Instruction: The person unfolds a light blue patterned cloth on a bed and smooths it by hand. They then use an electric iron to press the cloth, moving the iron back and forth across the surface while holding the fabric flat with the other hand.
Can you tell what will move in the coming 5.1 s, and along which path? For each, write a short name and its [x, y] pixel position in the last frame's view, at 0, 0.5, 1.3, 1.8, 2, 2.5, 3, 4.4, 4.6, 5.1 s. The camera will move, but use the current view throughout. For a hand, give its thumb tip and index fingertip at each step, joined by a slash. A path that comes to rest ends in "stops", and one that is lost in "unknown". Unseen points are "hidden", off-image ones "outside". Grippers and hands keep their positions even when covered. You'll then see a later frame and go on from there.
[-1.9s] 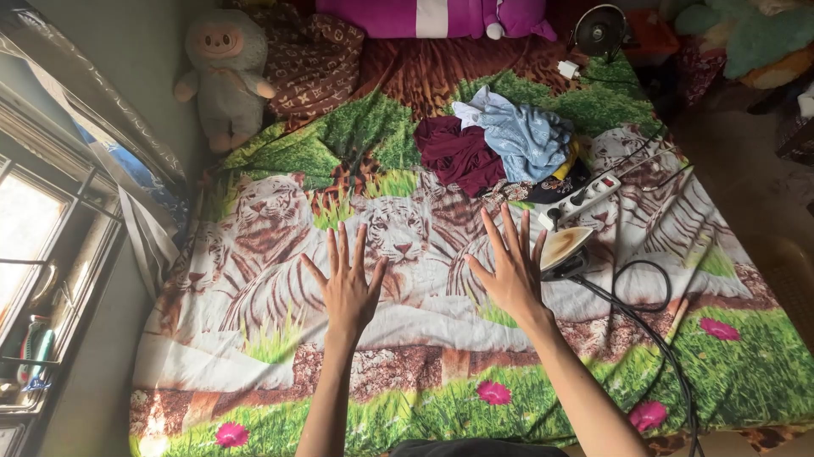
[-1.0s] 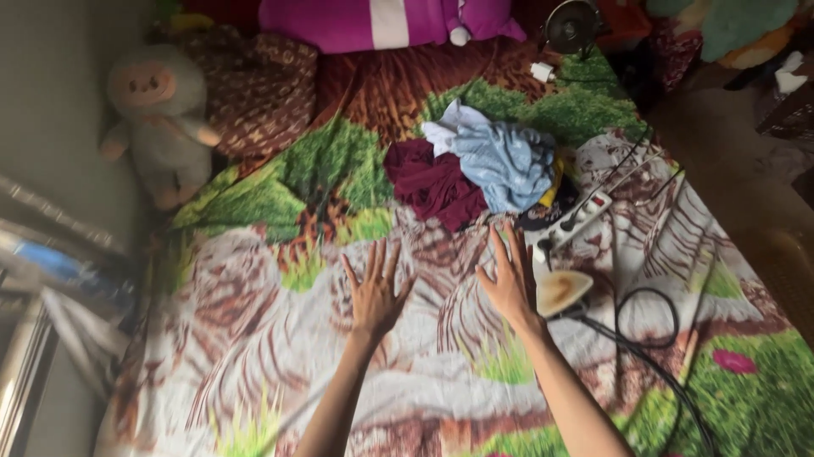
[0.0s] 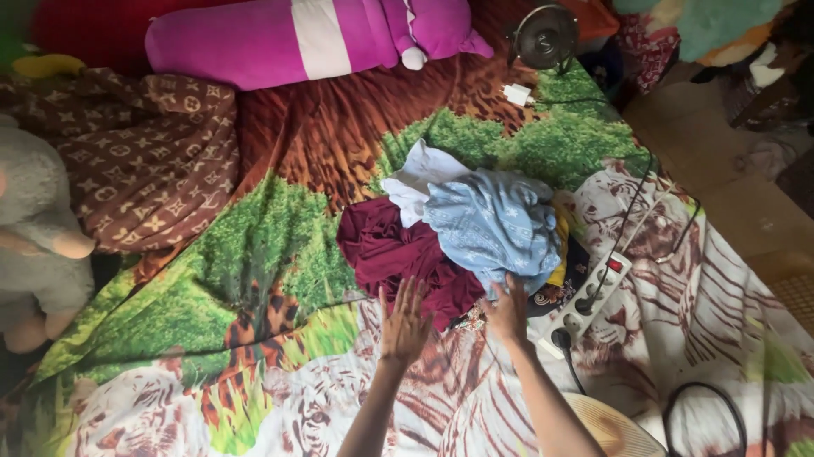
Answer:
light blue patterned cloth: [496, 228] [477, 244] [430, 455] outside outside outside outside outside outside outside
left hand: [436, 310]/[422, 281] [424, 321]/[418, 268] outside/[320, 428] outside outside outside outside outside outside outside
right hand: [480, 297]/[488, 280] [492, 279]/[484, 275] [485, 422]/[480, 393] outside/[543, 456] outside/[547, 454] [565, 443]/[552, 413] outside outside/[477, 439] outside outside

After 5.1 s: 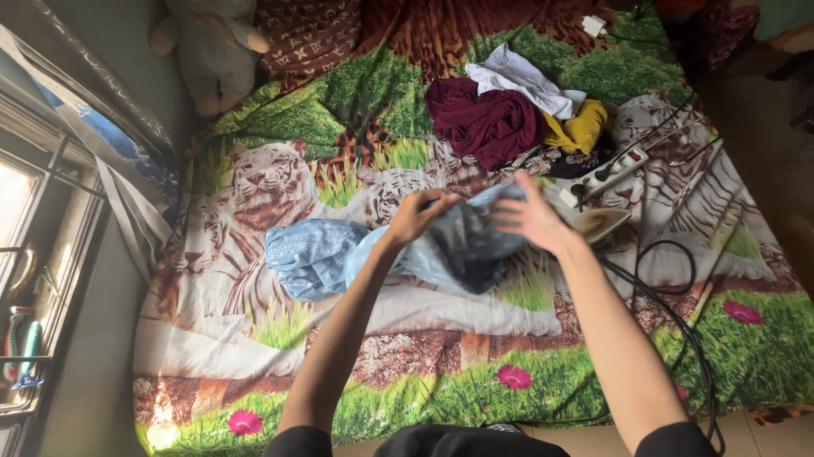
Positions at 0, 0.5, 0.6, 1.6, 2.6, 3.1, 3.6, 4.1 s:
light blue patterned cloth: [410, 251] [410, 238] [416, 227] [413, 234] [376, 171] [385, 252] [390, 281] [396, 287]
left hand: [455, 200]/[451, 212] [396, 239]/[399, 225] [386, 244]/[385, 233] [329, 264]/[323, 237] [199, 190]/[203, 192] [249, 311]/[254, 307] [241, 357]/[249, 362] [320, 382]/[313, 333]
right hand: [520, 169]/[517, 182] [506, 158]/[508, 135] [528, 139]/[533, 127] [514, 211]/[509, 208] [537, 169]/[537, 147] [516, 313]/[505, 300] [548, 363]/[532, 353] [542, 380]/[544, 368]

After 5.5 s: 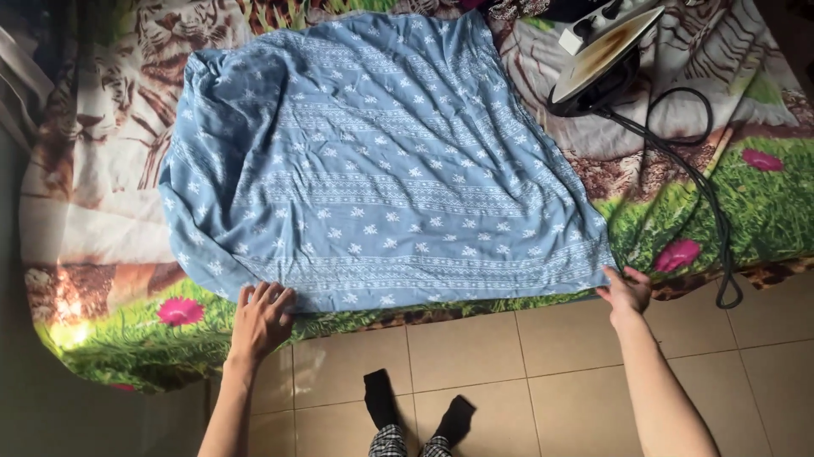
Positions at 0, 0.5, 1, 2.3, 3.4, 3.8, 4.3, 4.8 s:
light blue patterned cloth: [375, 171] [376, 170] [377, 166] [372, 141] [358, 123] [361, 113] [348, 100] [353, 122]
left hand: [285, 312]/[290, 302] [335, 305]/[328, 297] [324, 190]/[319, 191] [227, 88]/[216, 73] [276, 41]/[273, 36] [267, 27]/[269, 24] [300, 49]/[296, 32] [293, 107]/[284, 82]
right hand: [604, 264]/[627, 268] [583, 252]/[601, 235] [540, 154]/[540, 134] [471, 38]/[479, 35] [454, 25]/[468, 17] [470, 12]/[469, 0] outside [428, 101]/[428, 75]

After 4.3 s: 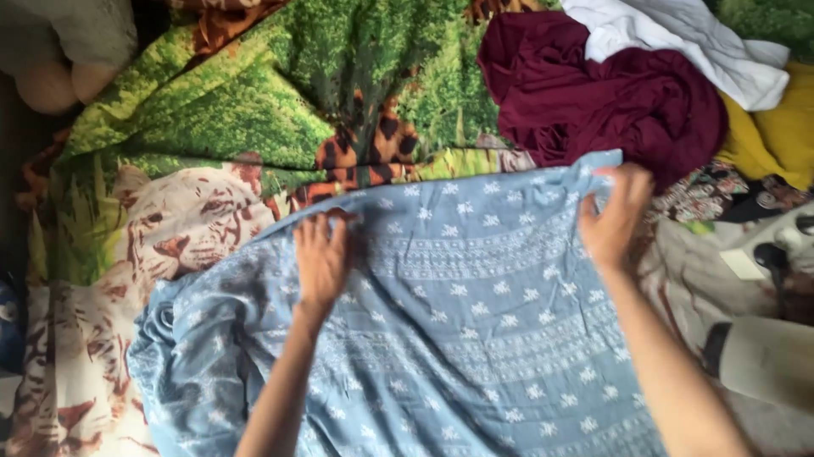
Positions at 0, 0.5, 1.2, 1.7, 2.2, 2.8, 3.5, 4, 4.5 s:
light blue patterned cloth: [413, 324] [421, 359] [434, 390] [435, 379] [438, 380] [442, 383] [442, 383] [442, 383] [437, 319]
left hand: [346, 243]/[341, 222] [343, 362]/[331, 332] outside outside outside outside outside/[466, 429] [558, 267]/[559, 241] [596, 163]/[586, 159]
right hand: [594, 194]/[599, 174] [536, 365]/[539, 332] outside/[626, 435] outside outside outside outside [656, 444]/[662, 414] [631, 361]/[640, 331]

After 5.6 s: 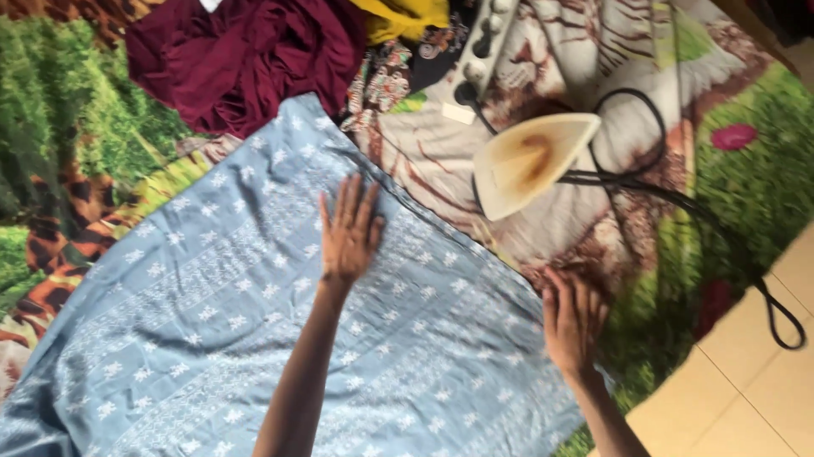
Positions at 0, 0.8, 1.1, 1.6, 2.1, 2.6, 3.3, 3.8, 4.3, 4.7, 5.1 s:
light blue patterned cloth: [305, 324] [305, 324] [305, 324] [305, 324] [305, 324] [305, 324] [305, 324] [305, 324] [305, 324] [286, 326] [283, 317]
electric iron: [532, 163] [532, 163] [518, 164] [493, 329] [416, 353] [490, 359] [548, 346] [592, 364] [570, 327] [556, 322] [545, 322]
left hand: [380, 216]/[374, 182] [404, 251]/[383, 220] [377, 269]/[352, 240] [334, 325]/[302, 302] [337, 344]/[302, 322] [425, 322]/[403, 292] [470, 313]/[467, 276] [480, 308]/[475, 273] [459, 279]/[458, 249] [463, 249]/[472, 216] [441, 234]/[450, 223]
right hand: [547, 292]/[548, 272] [544, 190]/[568, 160] [544, 166]/[547, 155] [489, 310]/[506, 295] [404, 322]/[433, 326] [481, 329]/[506, 331] [540, 323]/[557, 332] [575, 344]/[589, 352] [553, 307]/[567, 323] [539, 311]/[562, 321] [530, 317]/[553, 323]

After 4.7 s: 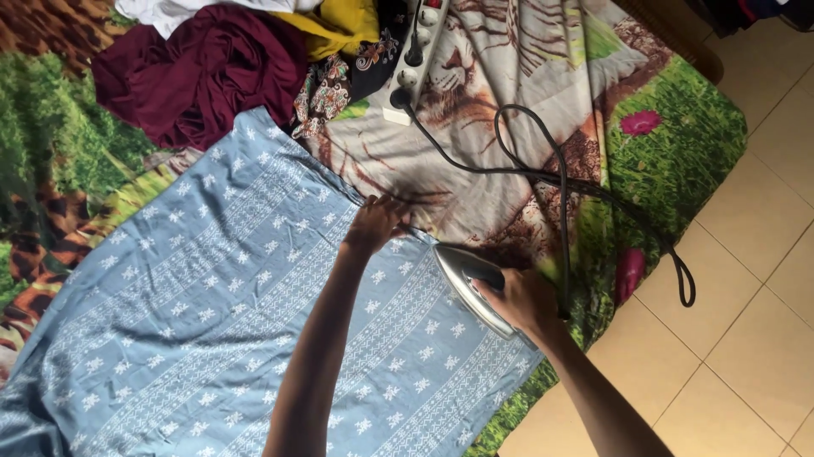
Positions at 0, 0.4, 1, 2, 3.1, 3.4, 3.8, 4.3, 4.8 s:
light blue patterned cloth: [254, 317] [254, 311] [254, 316] [240, 308] [234, 330] stops
electric iron: [478, 288] [468, 290] [423, 260] [328, 189] [337, 186] [380, 192] [361, 254] [377, 265] [415, 243]
left hand: [412, 236]/[417, 205] [395, 225]/[401, 214] [350, 165]/[341, 163] [261, 103]/[267, 95] [273, 184]/[252, 161] [335, 220]/[313, 195] [280, 296]/[248, 274] [280, 307]/[246, 290] [358, 249]/[342, 217]
right hand: [475, 284]/[499, 293] [466, 290]/[491, 295] [417, 258]/[447, 262] [308, 179]/[342, 190] [321, 170]/[354, 178] [369, 182]/[399, 188] [350, 247]/[388, 256] [363, 260]/[394, 257] [405, 232]/[434, 237]

